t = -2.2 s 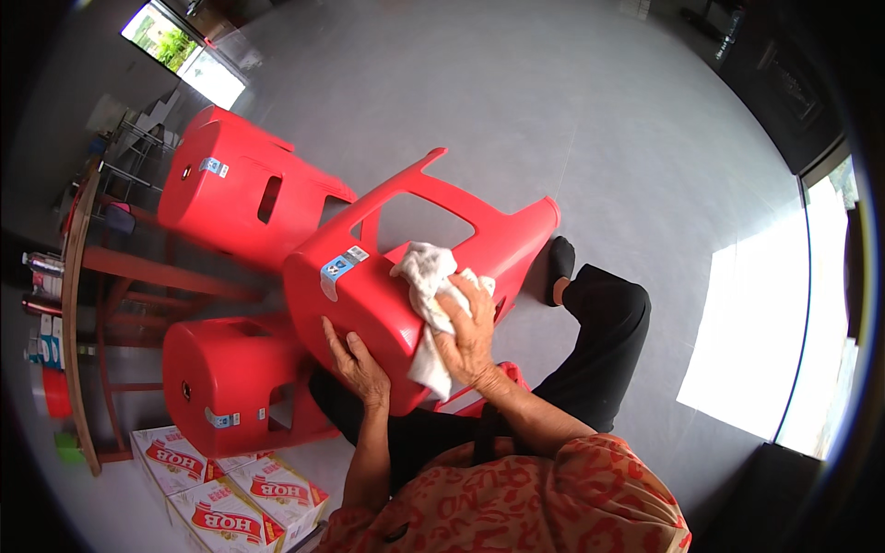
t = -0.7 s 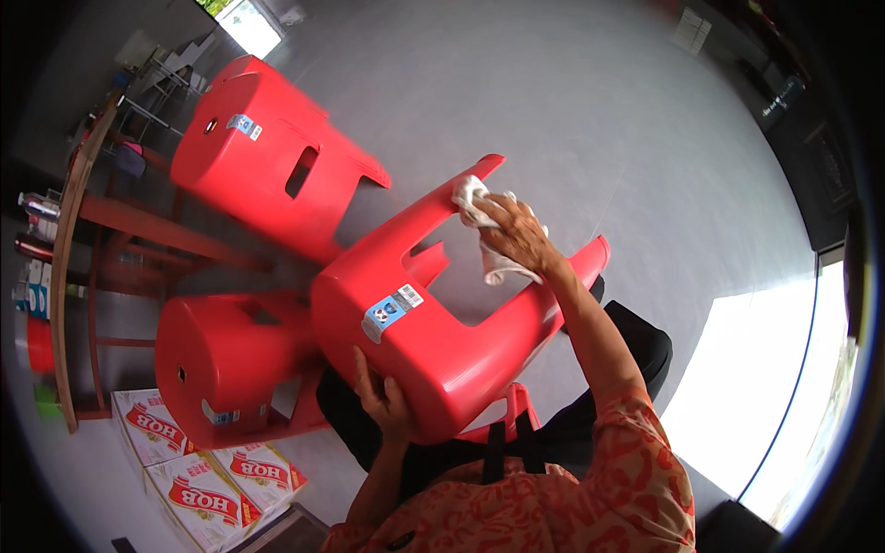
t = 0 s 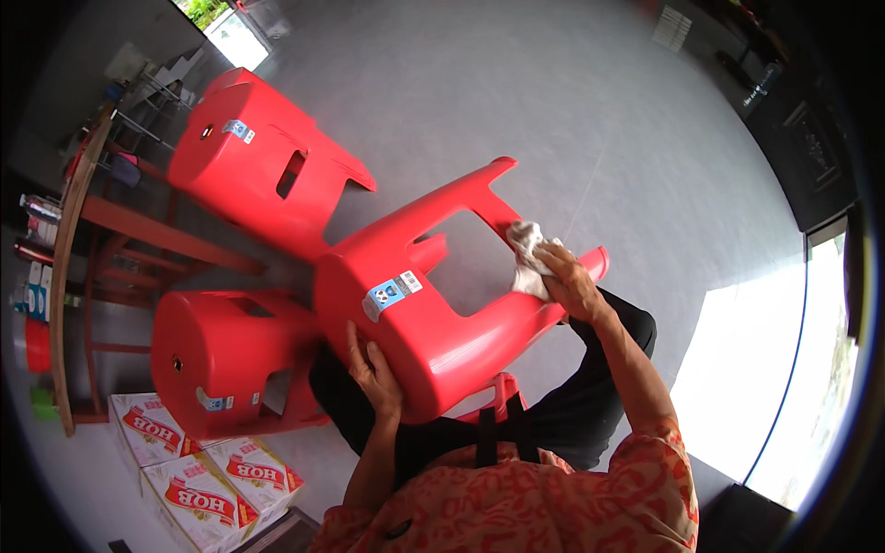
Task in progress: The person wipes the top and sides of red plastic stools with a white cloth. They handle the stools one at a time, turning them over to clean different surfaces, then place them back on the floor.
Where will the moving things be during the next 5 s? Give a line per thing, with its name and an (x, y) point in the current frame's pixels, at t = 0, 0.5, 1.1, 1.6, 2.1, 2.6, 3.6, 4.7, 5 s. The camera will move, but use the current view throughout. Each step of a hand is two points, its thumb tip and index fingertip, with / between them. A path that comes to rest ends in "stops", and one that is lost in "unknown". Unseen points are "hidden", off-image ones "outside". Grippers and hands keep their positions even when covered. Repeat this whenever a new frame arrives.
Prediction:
red plastic stool: (436, 301) (435, 299) (446, 303) (450, 299) (486, 319) (481, 318) (506, 310) (493, 326) (499, 319)
white cloth: (531, 259) (466, 316) (461, 325) (491, 346) (543, 362) (591, 307) (465, 288) (479, 301) (477, 281)
left hand: (372, 342)/(350, 320) (375, 343)/(356, 322) (380, 341)/(361, 319) (388, 340)/(367, 318) (350, 282)/(365, 287) (358, 274)/(377, 274) (405, 289)/(418, 285) (404, 270)/(421, 282) (422, 320)/(428, 281)
right hand: (544, 279)/(533, 252) (465, 337)/(456, 303) (468, 348)/(458, 313) (470, 335)/(479, 310) (520, 362)/(526, 342) (587, 311)/(608, 288) (483, 326)/(464, 297) (462, 313)/(440, 282) (474, 284)/(457, 259)

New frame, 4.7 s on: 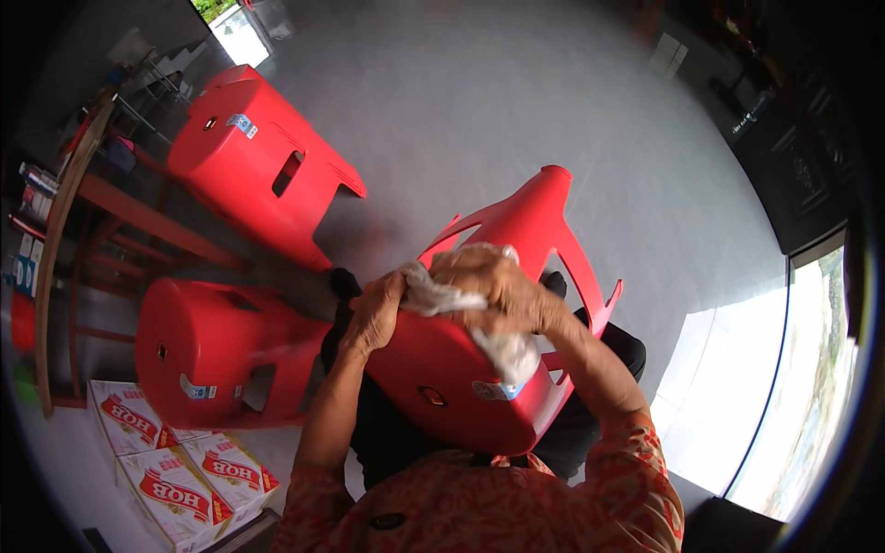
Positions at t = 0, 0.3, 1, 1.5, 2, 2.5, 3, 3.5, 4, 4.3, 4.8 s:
red plastic stool: (484, 332) (491, 323) (497, 289) (489, 327) (493, 325) (495, 314) (521, 306) (514, 299) (502, 307) (488, 305) (493, 295)
white cloth: (473, 304) (471, 286) (542, 185) (520, 227) (470, 345) (542, 378) (528, 341) (564, 294) (546, 283) (555, 242) (548, 258)
left hand: (401, 272)/(414, 286) (417, 320)/(422, 285) (429, 341)/(421, 294) (422, 308)/(423, 291) (397, 286)/(421, 307) (423, 294)/(420, 298) (546, 335)/(531, 268) (554, 342)/(533, 322) (503, 362)/(469, 354) (489, 366)/(453, 359) (498, 349)/(459, 349)
right hand: (456, 316)/(437, 284) (467, 288)/(452, 263) (536, 170)/(539, 168) (511, 219)/(502, 207) (465, 362)/(439, 338) (536, 397)/(542, 361) (519, 323)/(531, 289) (571, 289)/(582, 270) (550, 283)/(563, 258) (563, 241)/(573, 228) (552, 261)/(560, 245)

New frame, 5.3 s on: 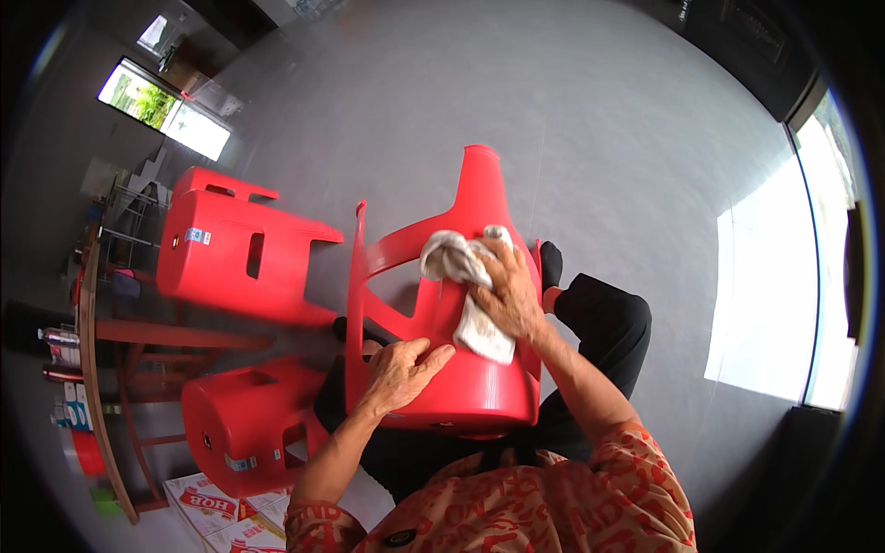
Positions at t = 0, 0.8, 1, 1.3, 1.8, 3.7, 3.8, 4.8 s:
red plastic stool: (445, 307) (428, 312) (421, 321) (408, 358) (410, 360) (404, 379) stops
white cloth: (470, 286) (497, 335) (489, 337) (479, 303) (442, 356) (379, 374) (378, 373) (495, 270)
left hand: (450, 351)/(419, 369) (410, 330)/(392, 358) (370, 308)/(369, 331) (349, 287)/(362, 296) (352, 300)/(351, 290) (345, 331)/(341, 313) (347, 334)/(342, 315) (347, 340)/(347, 309)
right hand: (474, 290)/(470, 250) (494, 348)/(495, 316) (471, 343)/(474, 302) (457, 291)/(452, 273) (445, 386)/(434, 337) (387, 397)/(355, 368) (387, 396)/(356, 367) (493, 309)/(504, 270)

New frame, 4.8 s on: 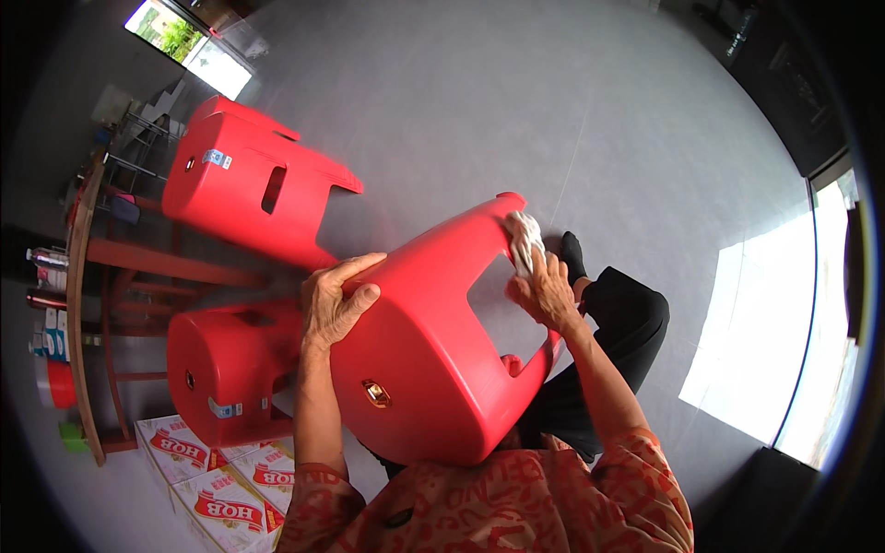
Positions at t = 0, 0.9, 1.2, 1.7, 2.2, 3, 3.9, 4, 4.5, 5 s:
red plastic stool: (431, 339) (440, 337) (439, 342) (430, 336) (418, 330) (450, 290) stops
white cloth: (524, 245) (518, 251) (546, 299) (533, 319) (417, 277) (480, 287) (430, 279) (420, 303) (406, 213) (399, 311)
left hand: (383, 287)/(378, 256) (379, 285)/(375, 257) (383, 277)/(380, 252) (369, 261)/(364, 246) (370, 234)/(364, 232) (448, 186)/(429, 195) (363, 293)/(344, 276) (360, 298)/(342, 279) (357, 299)/(353, 286) (342, 308)/(370, 286)
right hand: (516, 284)/(533, 246) (503, 278)/(524, 247) (530, 307)/(555, 298) (530, 348)/(542, 327) (447, 330)/(426, 273) (482, 331)/(475, 295) (418, 337)/(417, 294) (417, 360)/(411, 322) (392, 243)/(383, 209) (402, 355)/(386, 330)

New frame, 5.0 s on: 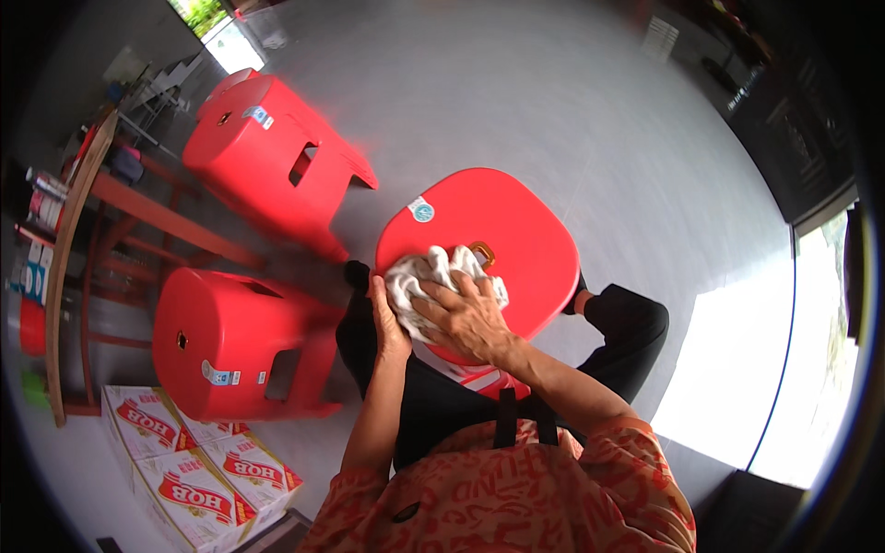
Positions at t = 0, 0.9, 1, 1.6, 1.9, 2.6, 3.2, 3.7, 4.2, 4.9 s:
red plastic stool: (477, 274) (473, 241) (466, 240) (466, 235) (470, 226) (478, 215) (488, 219) (488, 216) (486, 213) (476, 215)
white cloth: (434, 286) (566, 222) (558, 226) (563, 250) (552, 247) (508, 295) (447, 295) (465, 308) (399, 267) (443, 224)
left hand: (372, 279)/(396, 266) (419, 286)/(427, 273) (414, 290)/(420, 277) (431, 282)/(432, 273) (438, 265)/(438, 260) (451, 257)/(455, 255) (441, 288)/(454, 280) (457, 294)/(445, 293) (400, 248)/(382, 261) (446, 242)/(435, 221)
right hand: (429, 331)/(419, 303) (568, 226)/(560, 220) (561, 229)/(553, 220) (563, 250)/(563, 245) (549, 252)/(548, 242) (493, 304)/(507, 294) (451, 339)/(443, 305) (474, 252)/(477, 223) (472, 269)/(479, 229) (476, 269)/(483, 226)

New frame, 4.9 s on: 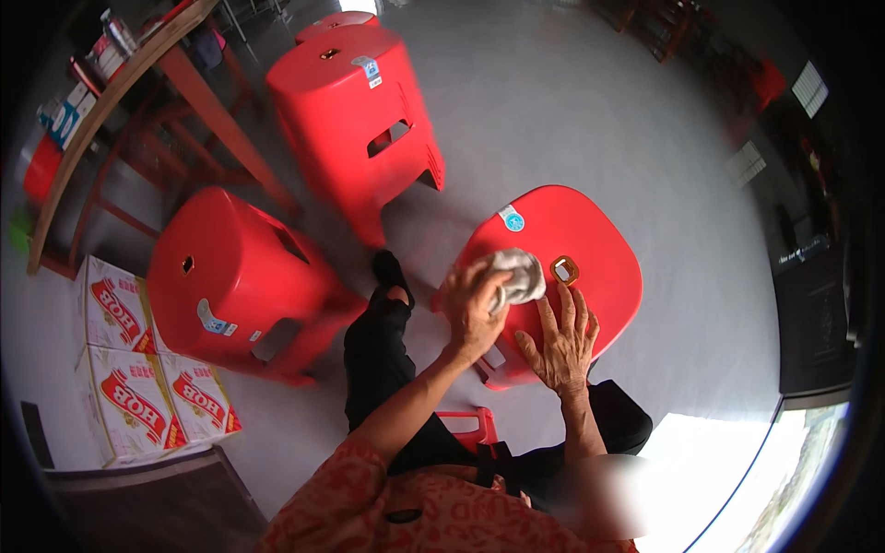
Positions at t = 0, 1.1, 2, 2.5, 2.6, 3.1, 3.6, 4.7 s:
red plastic stool: (542, 283) (525, 289) (536, 286) (531, 292) (531, 291) (534, 284) (536, 284) (528, 247)
white cloth: (509, 278) (439, 308) (465, 241) (439, 281) (434, 288) (468, 332) (455, 336) (466, 335)
left hand: (502, 295)/(505, 272) (443, 288)/(444, 289) (471, 250)/(469, 237) (446, 273)/(448, 273) (442, 279)/(445, 278) (485, 340)/(468, 327) (470, 334)/(461, 330) (472, 319)/(463, 315)
right hand: (518, 334)/(543, 296) (525, 348)/(559, 312) (524, 333)/(551, 294) (522, 344)/(555, 307) (523, 346)/(555, 309) (522, 334)/(549, 296) (520, 329)/(543, 293) (487, 275)/(513, 244)

